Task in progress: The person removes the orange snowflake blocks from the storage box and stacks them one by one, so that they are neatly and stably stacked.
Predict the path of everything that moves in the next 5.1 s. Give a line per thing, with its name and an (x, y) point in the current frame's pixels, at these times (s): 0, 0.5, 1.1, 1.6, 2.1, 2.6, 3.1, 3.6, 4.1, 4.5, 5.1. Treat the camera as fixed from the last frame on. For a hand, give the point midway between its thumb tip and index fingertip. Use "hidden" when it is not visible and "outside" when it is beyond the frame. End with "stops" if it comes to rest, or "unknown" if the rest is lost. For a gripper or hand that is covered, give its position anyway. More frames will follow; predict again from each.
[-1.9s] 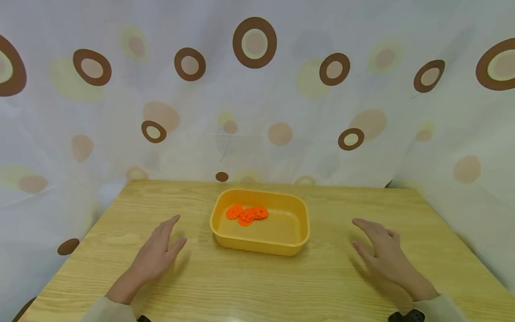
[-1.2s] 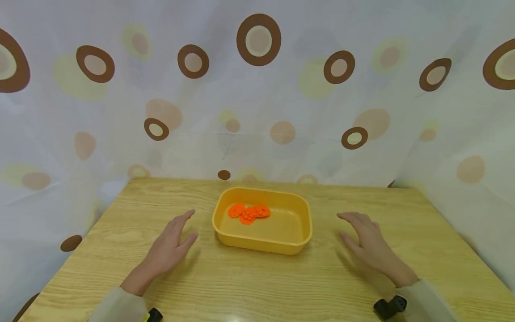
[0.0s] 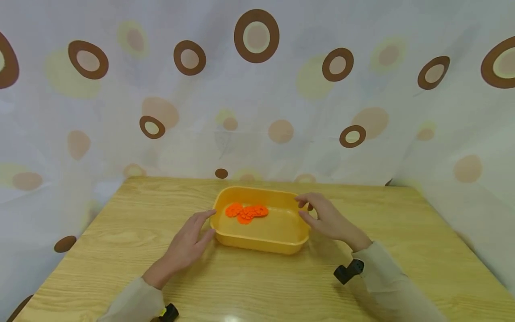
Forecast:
orange snowflake block: (261, 210) (261, 210) (261, 210) (261, 210) (261, 210) (258, 211) (261, 211) (260, 210) (260, 210) (260, 206) (265, 198)
right hand: (301, 205) (291, 204) (278, 202) (264, 204) (263, 207) (263, 209) (267, 210) (265, 209) (264, 209) (264, 206) (268, 199)

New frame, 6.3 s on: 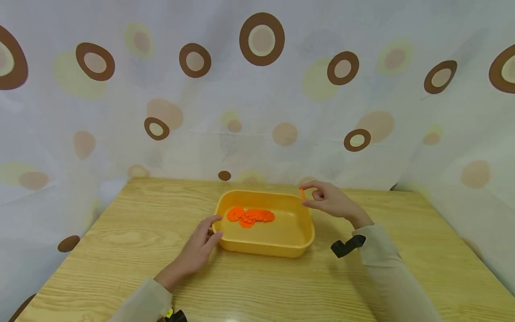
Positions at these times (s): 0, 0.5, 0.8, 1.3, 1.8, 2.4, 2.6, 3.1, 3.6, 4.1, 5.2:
orange snowflake block: (303, 195) (321, 199) (326, 205) (330, 216) (326, 221) stops
right hand: (305, 196) (321, 198) (326, 204) (330, 215) (326, 219) (326, 221) (327, 221) (327, 212) (321, 204) (311, 195) (288, 197)

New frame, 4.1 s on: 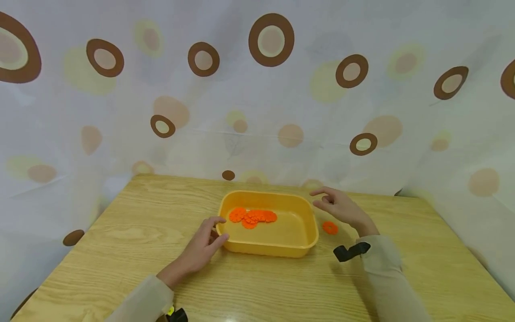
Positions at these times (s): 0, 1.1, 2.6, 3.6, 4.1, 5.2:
orange snowflake block: (266, 216) (266, 216) (266, 216) (268, 217) (270, 218) (270, 206)
right hand: (315, 198) (292, 199) (275, 208) (276, 216) (277, 217) (273, 205)

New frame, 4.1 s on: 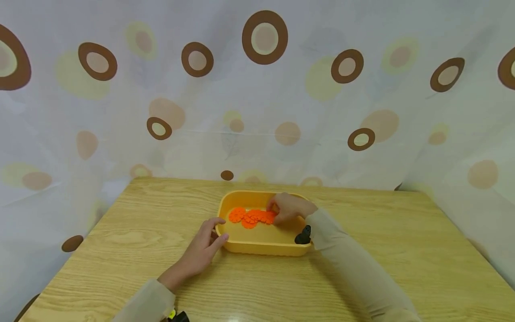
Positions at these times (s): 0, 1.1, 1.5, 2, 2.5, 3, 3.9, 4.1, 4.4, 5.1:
orange snowflake block: (270, 216) (270, 204) (275, 199) (284, 195) (295, 193) (304, 195) (321, 200) (324, 203) (328, 213) (329, 221)
right hand: (276, 215) (272, 204) (277, 200) (285, 195) (296, 194) (306, 195) (322, 200) (325, 204) (329, 211) (330, 220)

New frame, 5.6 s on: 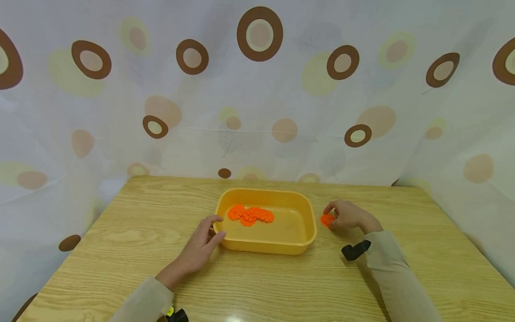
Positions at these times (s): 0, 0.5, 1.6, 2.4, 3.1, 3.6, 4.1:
right hand: (329, 217) (328, 217) (328, 218) (318, 206) (307, 200) (297, 197) (290, 198)

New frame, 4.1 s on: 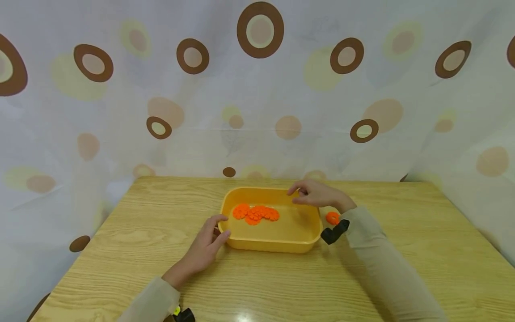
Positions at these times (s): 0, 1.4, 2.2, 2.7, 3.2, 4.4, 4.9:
right hand: (295, 196) (283, 199) (277, 209) (278, 211) (276, 212) (275, 209) (274, 205)

